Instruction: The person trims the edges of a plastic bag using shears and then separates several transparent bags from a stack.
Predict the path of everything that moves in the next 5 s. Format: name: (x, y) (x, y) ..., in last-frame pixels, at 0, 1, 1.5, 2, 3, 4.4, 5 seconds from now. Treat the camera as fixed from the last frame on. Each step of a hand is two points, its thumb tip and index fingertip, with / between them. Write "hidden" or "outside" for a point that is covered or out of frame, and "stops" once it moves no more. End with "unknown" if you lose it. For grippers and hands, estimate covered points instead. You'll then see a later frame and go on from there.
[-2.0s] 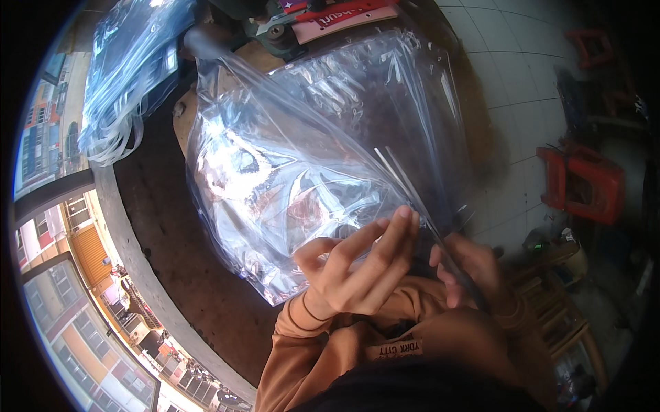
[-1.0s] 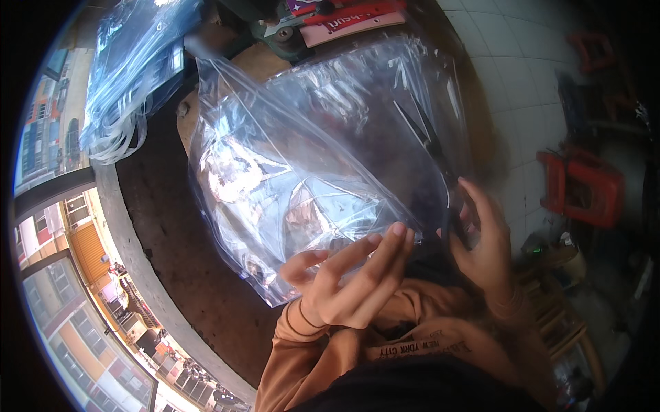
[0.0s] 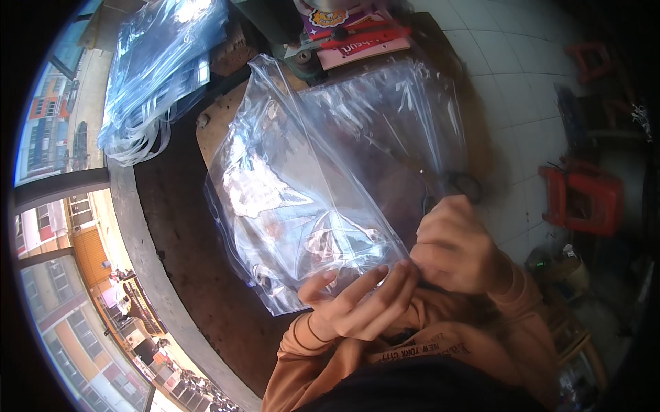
black-handled shears: (424, 173) (426, 171) (464, 225) (430, 250) (427, 247) (431, 171) (426, 167)
left hand: (393, 280)/(406, 275) (395, 274)/(410, 275) (395, 262)/(404, 260) (407, 261)/(413, 255) (415, 268)/(409, 253) (387, 260)/(406, 253) (388, 282)/(402, 280)
right hand: (418, 261)/(421, 256) (438, 209)/(445, 171) (450, 287)/(447, 239) (427, 297)/(436, 272) (423, 297)/(428, 264) (432, 219)/(453, 175) (400, 253)/(397, 247)

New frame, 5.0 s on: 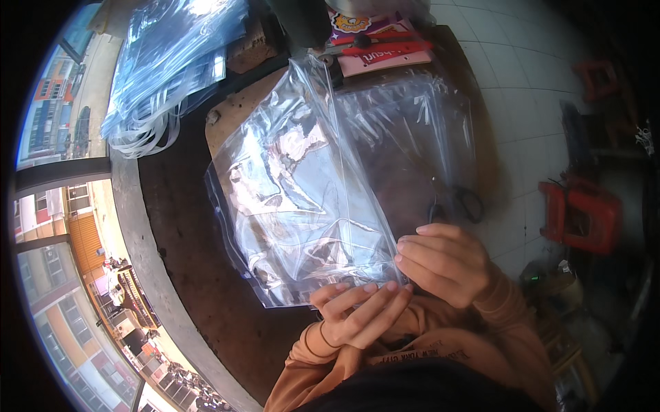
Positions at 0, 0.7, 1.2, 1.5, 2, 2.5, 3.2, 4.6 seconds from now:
clear plastic bag with handles: (301, 196) (326, 219) (325, 208) (341, 215) (341, 232) (353, 234) (366, 218) (357, 205)
left hand: (392, 294)/(407, 293) (396, 337)/(409, 345) (407, 326)/(415, 328) (432, 325)/(449, 323) (393, 213)/(384, 183) (391, 177)/(374, 149) (436, 216)/(431, 180) (417, 257)/(420, 267)
right hand: (407, 268)/(405, 261) (470, 48)/(473, 45) (446, 213)/(490, 157) (418, 225)/(432, 161) (409, 244)/(418, 210) (433, 216)/(423, 211) (436, 214)/(424, 216) (443, 244)/(432, 254)

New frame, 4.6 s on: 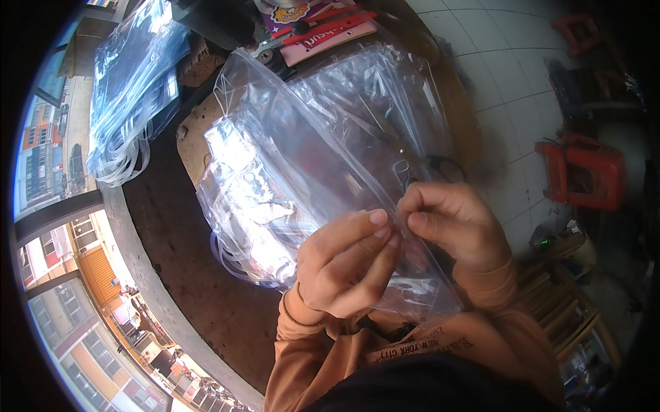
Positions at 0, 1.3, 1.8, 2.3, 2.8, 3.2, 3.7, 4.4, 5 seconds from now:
black-handled shears: (403, 153) (445, 224) (441, 228) (450, 223) (444, 226) (438, 229) (437, 228) (432, 228) (429, 221)
clear plastic bag with handles: (309, 191) (296, 186) (295, 184) (297, 181) (298, 178) (297, 182) (298, 188) (299, 185) (301, 178)
left hand: (388, 237)/(388, 248) (361, 197)/(360, 198) (364, 194)/(362, 196) (368, 192)/(366, 190) (370, 185)/(368, 193) (392, 219)/(398, 219) (403, 230)/(406, 230) (391, 239)/(404, 227) (391, 236)/(400, 220)
right hand: (410, 220)/(400, 232) (457, 267)/(468, 224) (460, 279)/(472, 246) (465, 282)/(477, 242) (460, 285)/(471, 246) (465, 301)/(459, 270) (456, 285)/(464, 243) (447, 309)/(453, 252) (443, 310)/(450, 248)

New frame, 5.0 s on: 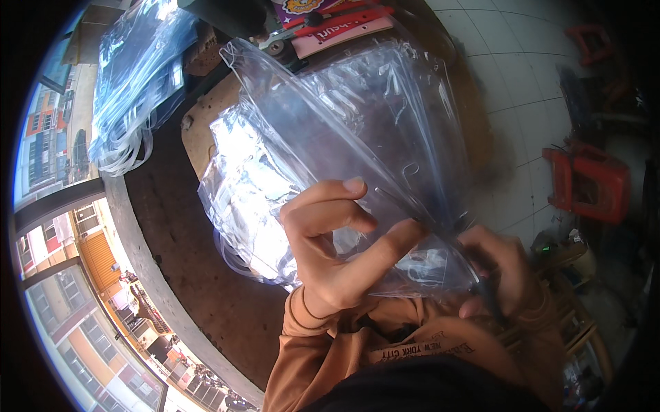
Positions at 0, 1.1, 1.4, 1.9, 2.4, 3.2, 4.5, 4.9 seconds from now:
black-handled shears: (437, 227) (433, 232) (432, 233) (434, 235) (434, 234) (434, 236) (426, 235) (427, 237)
clear plastic bag with handles: (309, 177) (308, 181) (306, 185) (307, 188) (307, 190) (308, 192) (300, 195) (302, 198)
left hand: (399, 241)/(410, 227) (400, 237)/(413, 228) (403, 246)/(415, 238) (409, 259)/(418, 242) (415, 265)/(422, 245) (419, 276)/(423, 253) (410, 273)/(417, 259) (409, 275)/(420, 266)
right hand: (445, 316)/(456, 255) (447, 322)/(447, 257) (444, 320)/(445, 256) (451, 325)/(442, 253) (452, 324)/(443, 251) (451, 324)/(442, 255) (441, 322)/(434, 250) (438, 325)/(431, 251)

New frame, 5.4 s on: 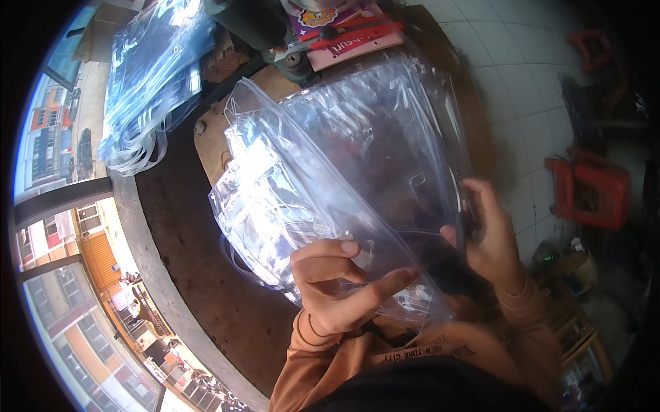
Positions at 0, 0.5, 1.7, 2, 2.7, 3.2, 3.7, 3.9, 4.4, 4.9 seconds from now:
black-handled shears: (457, 191) (421, 156) (421, 156) (421, 156) (421, 156) (421, 156) (438, 161) (452, 198) (442, 235) (439, 248)
clear plastic bag with handles: (304, 211) (313, 215) (320, 213) (324, 219) (336, 205) (335, 201) (312, 211) (309, 214) (318, 210) (321, 215)
left hand: (403, 284)/(407, 271) (406, 286)/(415, 280) (408, 272)/(415, 283) (417, 285)/(419, 297) (408, 251)/(417, 252) (407, 239)/(414, 245) (392, 224)/(393, 247) (386, 223)/(385, 247) (399, 234)/(394, 251) (414, 252)/(402, 267)
right hand: (440, 231)/(459, 188) (423, 255)/(417, 232) (418, 270)/(415, 211) (411, 256)/(409, 248) (429, 218)/(424, 235) (471, 178)/(477, 144) (456, 207)/(458, 162) (448, 268)/(457, 215) (466, 272)/(470, 246) (453, 287)/(460, 261)

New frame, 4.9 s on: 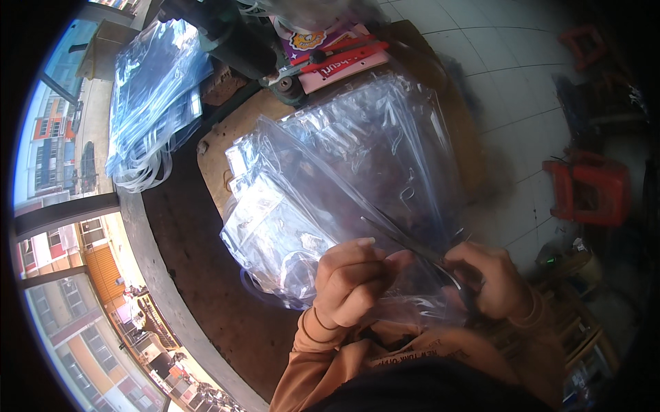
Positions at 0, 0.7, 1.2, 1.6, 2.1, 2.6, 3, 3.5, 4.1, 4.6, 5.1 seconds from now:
left hand: (403, 260)/(390, 274) (412, 267)/(387, 277) (405, 264)/(390, 277) (406, 266)/(384, 273) (403, 269)/(386, 279) (399, 272)/(389, 276) (407, 268)/(394, 276) (399, 263)/(390, 268) (410, 265)/(399, 278) (406, 265)/(396, 266) (411, 269)/(403, 271)
right hand: (442, 292)/(449, 268) (431, 302)/(431, 273) (431, 309)/(429, 270) (429, 308)/(427, 269) (430, 304)/(426, 266) (429, 307)/(428, 267) (440, 305)/(429, 266) (443, 295)/(445, 261) (436, 304)/(429, 271) (428, 302)/(423, 265) (431, 301)/(424, 260)

